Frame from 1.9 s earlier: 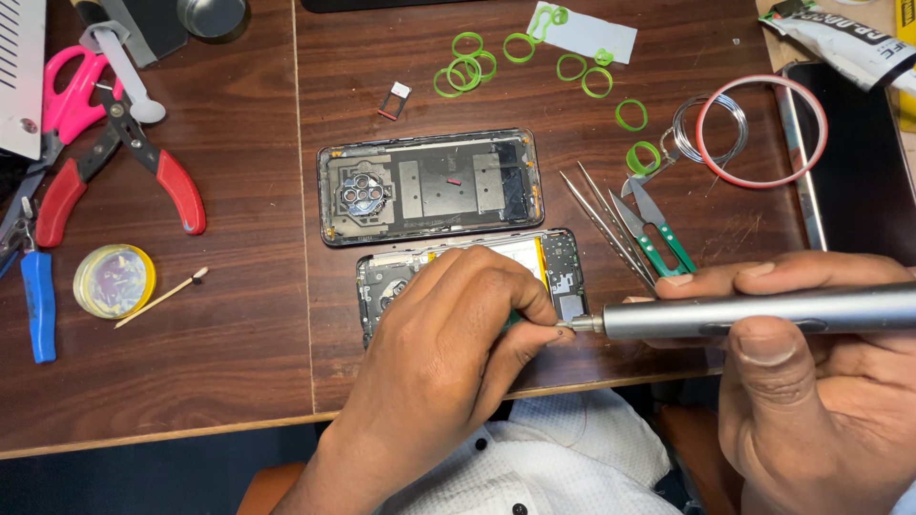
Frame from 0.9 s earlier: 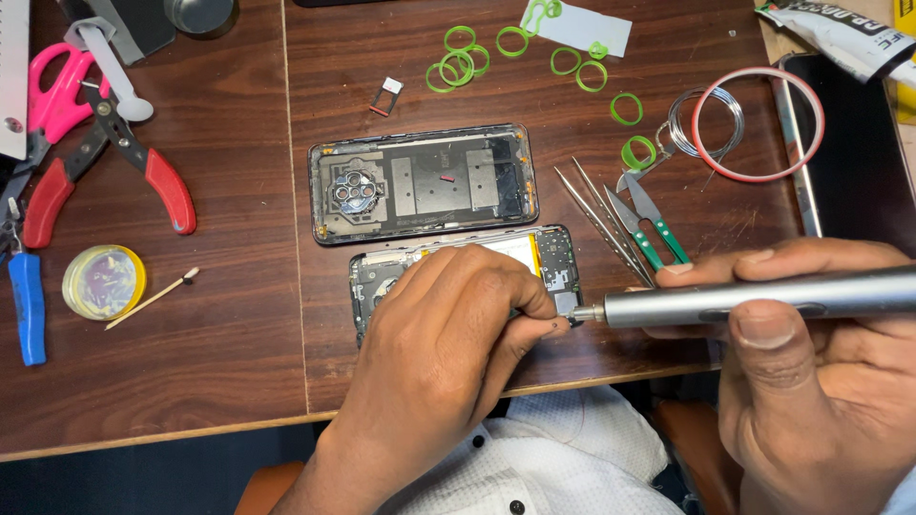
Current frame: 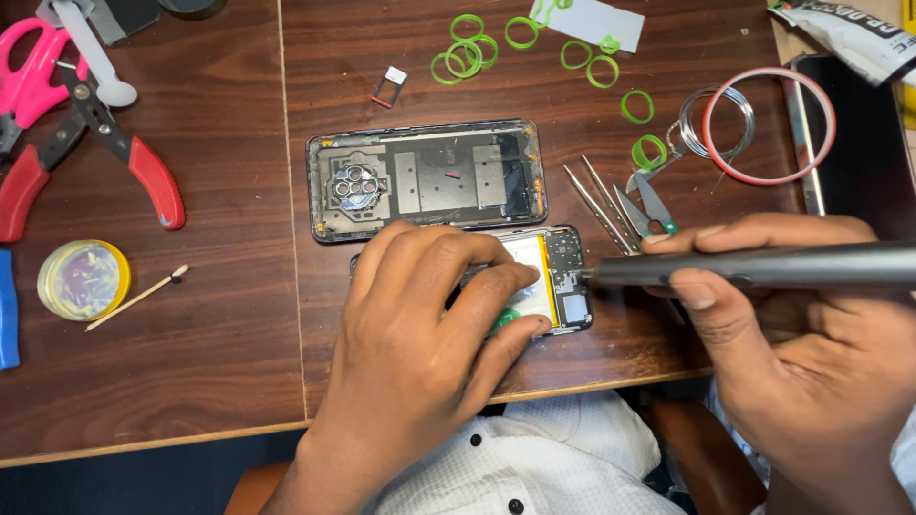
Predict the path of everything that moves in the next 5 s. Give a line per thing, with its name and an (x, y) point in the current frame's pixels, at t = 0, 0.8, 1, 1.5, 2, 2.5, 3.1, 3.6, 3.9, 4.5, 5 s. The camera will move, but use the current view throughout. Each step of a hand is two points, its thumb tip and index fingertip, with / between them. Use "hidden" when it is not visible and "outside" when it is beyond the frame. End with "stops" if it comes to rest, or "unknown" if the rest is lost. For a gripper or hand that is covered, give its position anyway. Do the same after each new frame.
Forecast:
silver electric screwdriver: (759, 267) (737, 219) (741, 205) (742, 206) (735, 222) (741, 222) (750, 240) (769, 132) (738, 97) (686, 79) (753, 152)
left hand: (545, 326)/(521, 276) (445, 221)/(434, 188) (457, 215)/(440, 183) (465, 233)/(451, 206) (458, 240)/(445, 217) (464, 244)/(455, 224) (547, 294)/(534, 258) (451, 209)/(449, 189) (445, 208)/(427, 152) (447, 205)/(420, 146) (510, 232)/(506, 205)
right hand: (689, 267)/(727, 233) (603, 276)/(624, 232) (603, 268)/(627, 223) (606, 266)/(634, 225) (626, 254)/(647, 215) (629, 250)/(657, 212) (691, 242)/(725, 199) (646, 159)/(671, 119) (595, 133)/(605, 93) (556, 127)/(557, 89) (701, 164)/(664, 148)

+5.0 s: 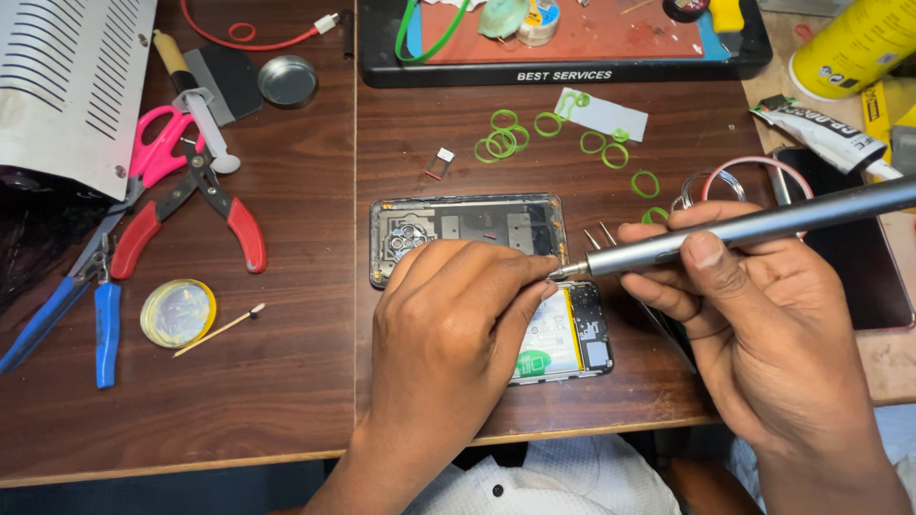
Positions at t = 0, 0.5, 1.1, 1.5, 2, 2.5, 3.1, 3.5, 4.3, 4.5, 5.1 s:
silver electric screwdriver: (744, 229) (763, 250) (757, 268) (753, 273) (753, 272) (759, 293) (745, 301) (741, 289) (728, 268) (726, 267) (730, 276)
left hand: (549, 287)/(546, 265) (571, 304)/(561, 275) (574, 309)/(549, 306) (576, 316)/(555, 309) (577, 318)/(560, 308) (583, 375)/(554, 284) (585, 382)/(551, 296) stops
right hand: (702, 237)/(672, 223) (734, 252)/(701, 236) (752, 268)/(721, 245) (743, 274)/(711, 253) (742, 276)/(708, 256) (728, 298)/(736, 267) (670, 317)/(677, 284) (631, 330)/(639, 293) (621, 322)/(629, 289) (621, 321)/(633, 288) (625, 325)/(636, 292)

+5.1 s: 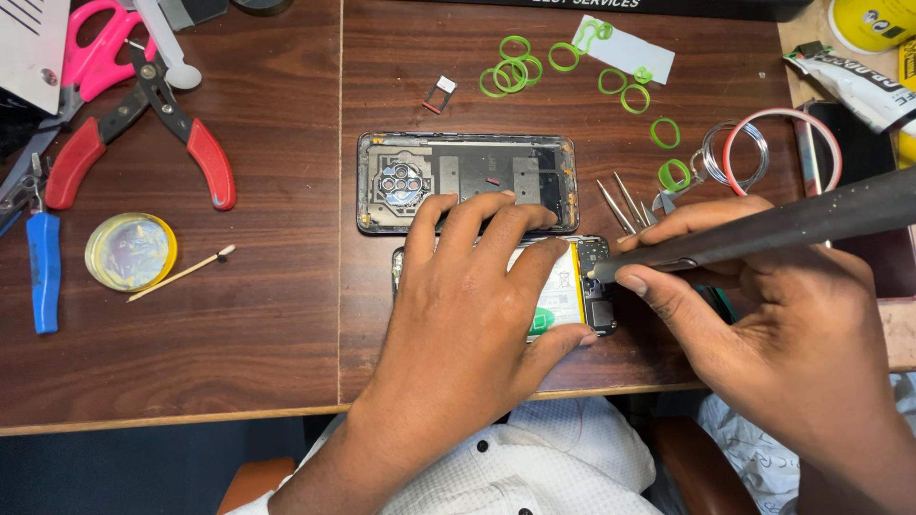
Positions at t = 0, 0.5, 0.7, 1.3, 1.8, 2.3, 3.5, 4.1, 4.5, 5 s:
silver electric screwdriver: (759, 233) (767, 234) (769, 237) (790, 256) (811, 245) (813, 305) (798, 310) (794, 333) stops
left hand: (584, 341)/(557, 245) (585, 340)/(558, 246) (585, 341)/(558, 246) (590, 285)/(577, 263) (488, 221)/(474, 202) (610, 313)/(593, 293) (612, 331)/(589, 293) (597, 348)/(593, 317) stops
right hand: (635, 283)/(651, 248) (645, 279)/(662, 244) (646, 281)/(666, 245) (676, 273)/(716, 225) (743, 247)/(790, 211) (737, 303)/(775, 277) (719, 308)/(756, 280) (705, 338)/(739, 306) (691, 333)/(722, 304) (677, 340)/(702, 309)

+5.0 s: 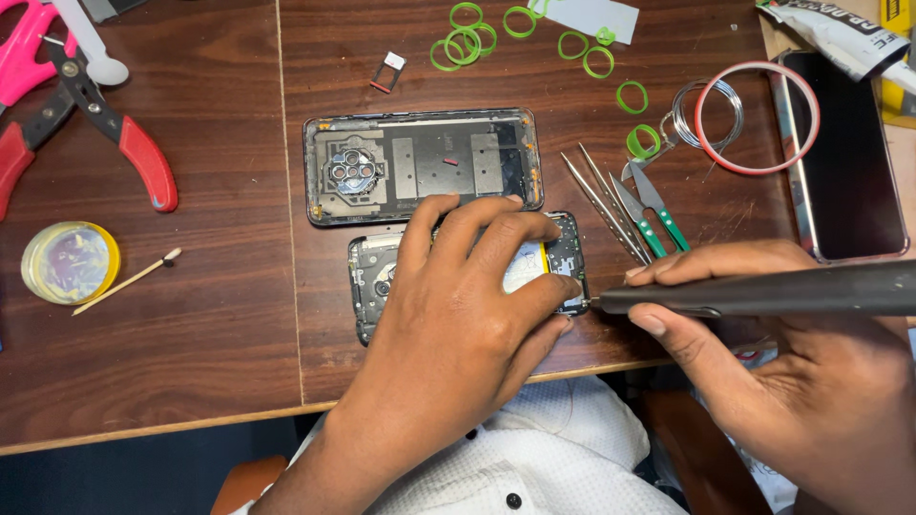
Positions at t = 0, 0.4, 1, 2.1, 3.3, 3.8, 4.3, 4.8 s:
silver electric screwdriver: (759, 295) (750, 282) (752, 272) (786, 237) (775, 221) (774, 248) stops
left hand: (565, 327)/(561, 289) (565, 330)/(562, 291) (565, 330)/(558, 293) (466, 249)/(457, 217) (480, 209)/(469, 183) (532, 274)/(513, 251) (548, 282)/(526, 264) (568, 295)/(540, 269)
right hand: (649, 311)/(672, 278) (643, 313)/(657, 278) (644, 311)/(659, 272) (719, 247)/(760, 204) (719, 219)/(764, 189) (729, 256)/(744, 230) (721, 255)/(739, 229) (731, 259)/(742, 234)

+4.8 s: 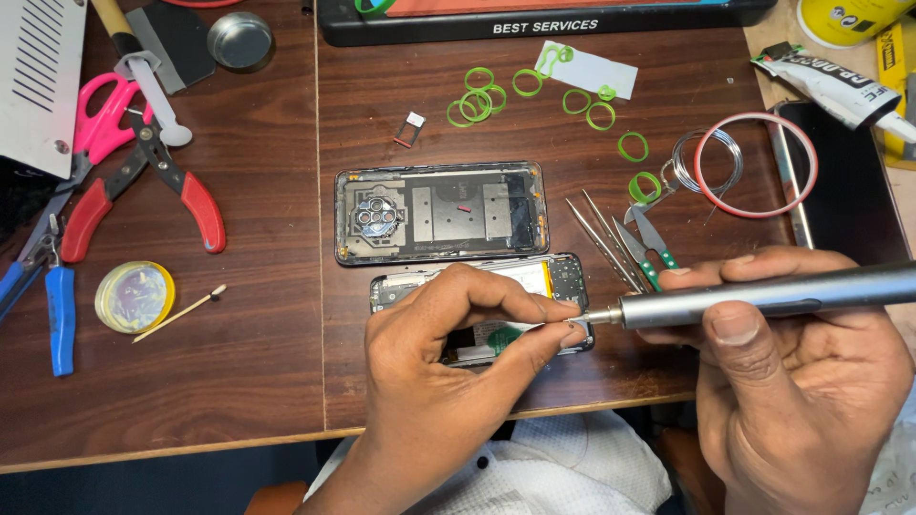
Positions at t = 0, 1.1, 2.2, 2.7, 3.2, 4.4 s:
silver electric screwdriver: (761, 298) (735, 269) (715, 233) (725, 245) (735, 246) (740, 245)
left hand: (570, 333)/(544, 310) (523, 340)/(505, 263) (529, 345)/(503, 266) (524, 345)/(502, 272) (525, 344)/(502, 276) (528, 345)/(504, 281)
right hand: (722, 302)/(736, 278) (620, 295)/(645, 261) (600, 294)/(615, 259) (619, 289)/(640, 246) (616, 291)/(636, 256) (614, 290)/(633, 255)

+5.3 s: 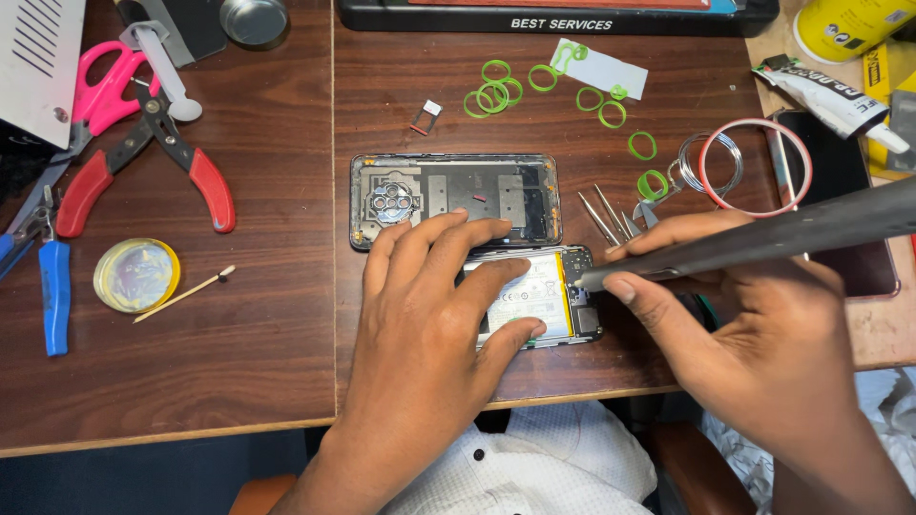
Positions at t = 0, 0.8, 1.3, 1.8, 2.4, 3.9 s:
silver electric screwdriver: (756, 240) (751, 304) (760, 303) (762, 302) (760, 301) (638, 198)
left hand: (540, 332)/(518, 271) (544, 323)/(525, 276) (561, 327)/(545, 279) (557, 327)/(538, 281) (551, 329)/(532, 281) (369, 262)/(362, 223)
right hand: (622, 284)/(639, 252) (671, 292)/(680, 273) (675, 293)/(679, 272) (671, 293)/(676, 272) (669, 293)/(675, 271) (534, 221)/(543, 191)

